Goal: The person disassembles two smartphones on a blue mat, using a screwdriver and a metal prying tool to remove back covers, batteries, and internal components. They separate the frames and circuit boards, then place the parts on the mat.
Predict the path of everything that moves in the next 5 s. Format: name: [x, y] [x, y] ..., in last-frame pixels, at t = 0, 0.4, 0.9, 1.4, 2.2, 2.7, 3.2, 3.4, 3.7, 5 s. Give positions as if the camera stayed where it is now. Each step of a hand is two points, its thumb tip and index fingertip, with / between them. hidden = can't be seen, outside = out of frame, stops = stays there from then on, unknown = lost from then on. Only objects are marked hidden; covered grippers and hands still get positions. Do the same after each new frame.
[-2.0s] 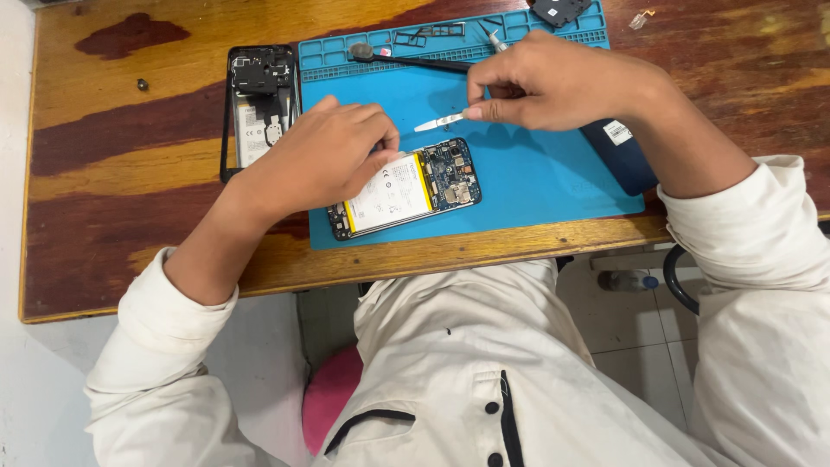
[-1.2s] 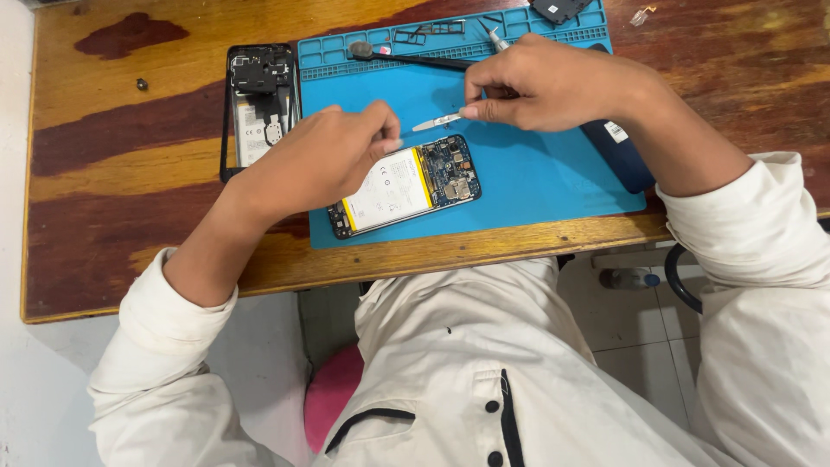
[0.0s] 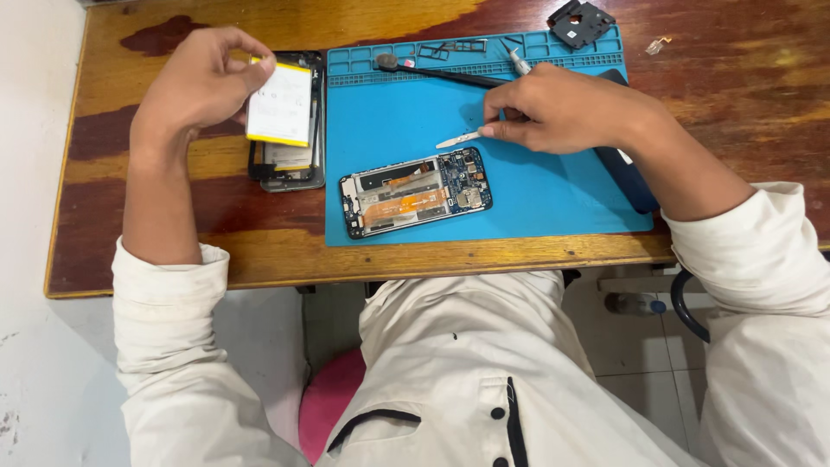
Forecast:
white battery with yellow edges: [280, 102] [276, 126] stops
phone midframe with circuit board: [415, 193] [415, 193] [420, 194] [420, 199] [434, 123] [528, 87] [548, 77] [549, 76] [550, 76] [428, 62]
display panel with orange flex cable: hidden hidden hidden hidden [423, 200] [423, 200] [421, 191] [374, 142] [362, 144] [370, 187]
flat metal prying tool: [475, 135] [465, 73] [464, 81] [464, 84] [525, 55] hidden hidden hidden hidden [521, 1]
black phone inner housing: [290, 122] [290, 122] [290, 122] [290, 122] [290, 122] [290, 122] [290, 122] [290, 122] [295, 76] [290, 115]
left hand: [276, 64]/[272, 58] [308, 78]/[288, 44] [396, 224]/[398, 179] [413, 243]/[420, 167] [423, 170]/[413, 83] [417, 228]/[408, 147] [425, 208]/[402, 172] [388, 142]/[361, 129] [370, 135]/[319, 140] [422, 70]/[451, 19]
right hand: [488, 134]/[490, 126] [487, 78]/[482, 52] [482, 90]/[481, 74] [476, 89]/[476, 74] [485, 128]/[461, 50] outside/[512, 21] outside/[541, 10] outside/[544, 5] outside/[545, 3] outside/[508, 25]

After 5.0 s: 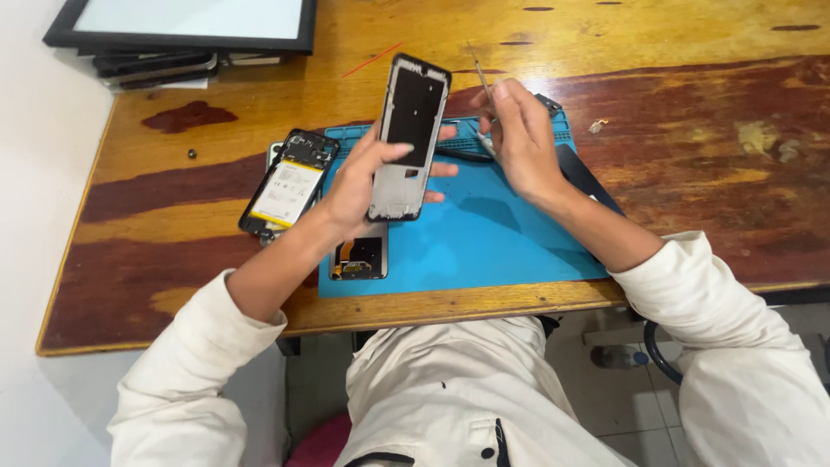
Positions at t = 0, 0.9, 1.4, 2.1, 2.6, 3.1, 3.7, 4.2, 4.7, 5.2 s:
phone midframe with circuit board: [410, 137] [412, 126] [416, 124] [413, 128] [397, 136] [396, 146] [389, 148] [392, 150] [388, 152] [357, 122]
flat metal prying tool: [486, 91] hidden hidden hidden [411, 85] [402, 97] [397, 103] [397, 104] [393, 111] [372, 183]
left hand: [405, 145]/[429, 104] [372, 104]/[443, 97] [373, 102]/[446, 92] [365, 98]/[442, 92] [351, 95]/[429, 96] [350, 105]/[424, 106] [342, 105]/[415, 110] [341, 107]/[416, 116] [341, 112]/[410, 118] [305, 90]/[374, 69]

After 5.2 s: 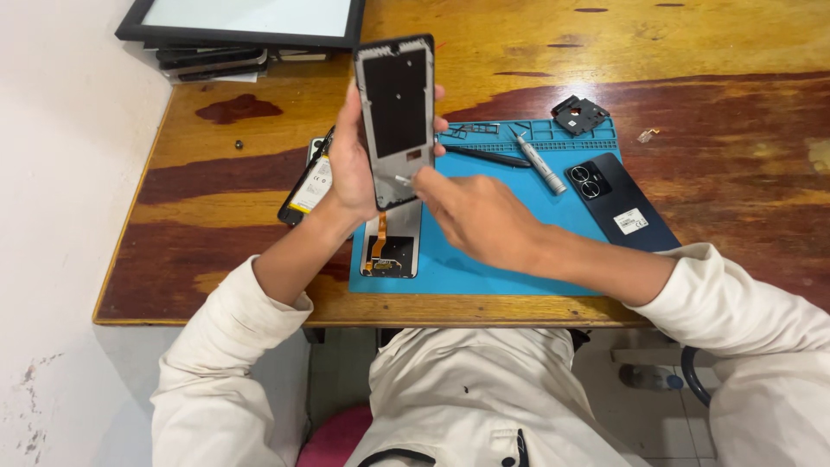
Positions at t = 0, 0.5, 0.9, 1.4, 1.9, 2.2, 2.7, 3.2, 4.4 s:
phone midframe with circuit board: [397, 121] [391, 121] [370, 106] [378, 116] [368, 105] [412, 79] [425, 103] [427, 155] [377, 118]
flat metal prying tool: [407, 182] [400, 177] [406, 174] [406, 182] [399, 192] [454, 118] [495, 91] [486, 87] [445, 132]
left hand: [348, 88]/[417, 68] [332, 89]/[405, 65] [312, 82]/[388, 57] [320, 79]/[403, 65] [309, 74]/[389, 55] [415, 115]/[403, 59] [451, 134]/[426, 60] [429, 115]/[431, 108] [372, 66]/[370, 65]
right hand: [427, 205]/[427, 190] [420, 207]/[419, 193] [421, 195]/[423, 178] [421, 198]/[419, 184] [415, 203]/[423, 197] [448, 141]/[447, 134] [467, 99]/[475, 125] [464, 95]/[462, 117] [446, 147]/[442, 160]

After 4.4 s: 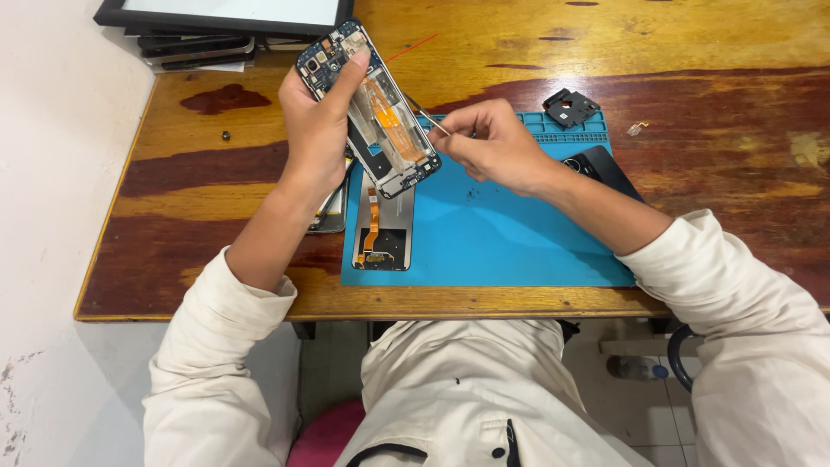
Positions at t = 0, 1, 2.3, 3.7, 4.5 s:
phone midframe with circuit board: [368, 110] [369, 110] [371, 112] [379, 119] [409, 177]
flat metal prying tool: [437, 125] [442, 132] [445, 135] [439, 133] [446, 99]
left hand: [363, 56]/[361, 56] [365, 59]/[364, 59] [368, 60]/[366, 59] [374, 65]/[371, 66] [413, 105]/[421, 110]
right hand: [438, 140]/[434, 153] [436, 152]/[433, 157] [435, 157]/[434, 162] [431, 153]/[458, 167] [437, 113]/[447, 139]

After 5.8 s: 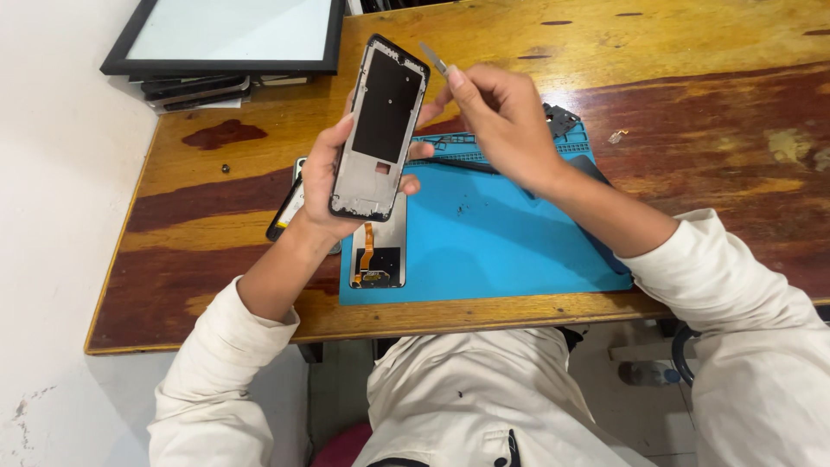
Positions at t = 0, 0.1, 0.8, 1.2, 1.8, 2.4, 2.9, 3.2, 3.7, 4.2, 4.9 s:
flat metal prying tool: [442, 67] [442, 74] [430, 84] [433, 81] [428, 85] [429, 85] [431, 83] [431, 84] [435, 81] [441, 78] [444, 92]
left hand: [344, 115]/[400, 91] [343, 115]/[403, 89] [345, 116]/[393, 80] [348, 116]/[401, 82] [341, 115]/[404, 88] [341, 116]/[397, 82] [342, 117]/[396, 81] [345, 119]/[389, 76] [345, 115]/[384, 70] [340, 110]/[390, 72] [334, 106]/[389, 75]
right hand: [451, 79]/[437, 108] [448, 79]/[436, 98] [439, 96]/[421, 90] [442, 94]/[422, 87] [438, 100]/[420, 91] [437, 99]/[423, 98] [438, 97]/[426, 103] [439, 99]/[426, 105] [442, 96]/[434, 103] [447, 92]/[447, 97] [446, 96]/[466, 97]

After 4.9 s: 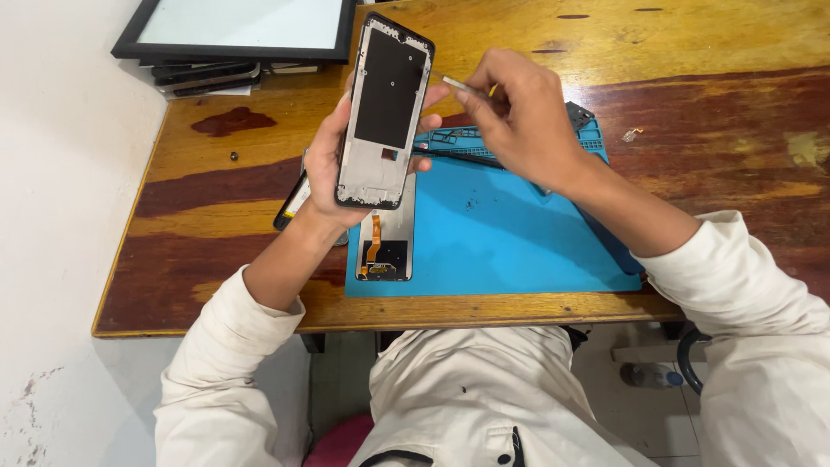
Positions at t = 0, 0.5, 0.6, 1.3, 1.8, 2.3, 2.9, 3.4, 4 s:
phone midframe with circuit board: [384, 112] [388, 115] [388, 114] [415, 131] [414, 158] [409, 164] [406, 165] [404, 164] [406, 171]
flat metal prying tool: [456, 84] [451, 59] [452, 57] [454, 70] [481, 112] [457, 100] [540, 132] [563, 142] [606, 159]
silver precision screwdriver: [541, 188] [541, 188] [541, 188] [541, 188] [541, 188] [541, 188] [541, 188] [521, 148] [498, 94]
left hand: [344, 95]/[401, 66] [351, 103]/[385, 58] [352, 106]/[385, 58] [400, 128]/[402, 70] [400, 150]/[408, 100] [381, 119]/[409, 116] [378, 114]/[405, 114] [374, 110]/[405, 111] [373, 110]/[422, 115]
right hand: [458, 89]/[478, 91] [470, 72]/[461, 52] [470, 73]/[462, 54] [498, 90]/[461, 67] [492, 127]/[453, 96] [496, 121]/[472, 96] [541, 144]/[535, 119] [524, 155]/[534, 142] [505, 118]/[486, 80]

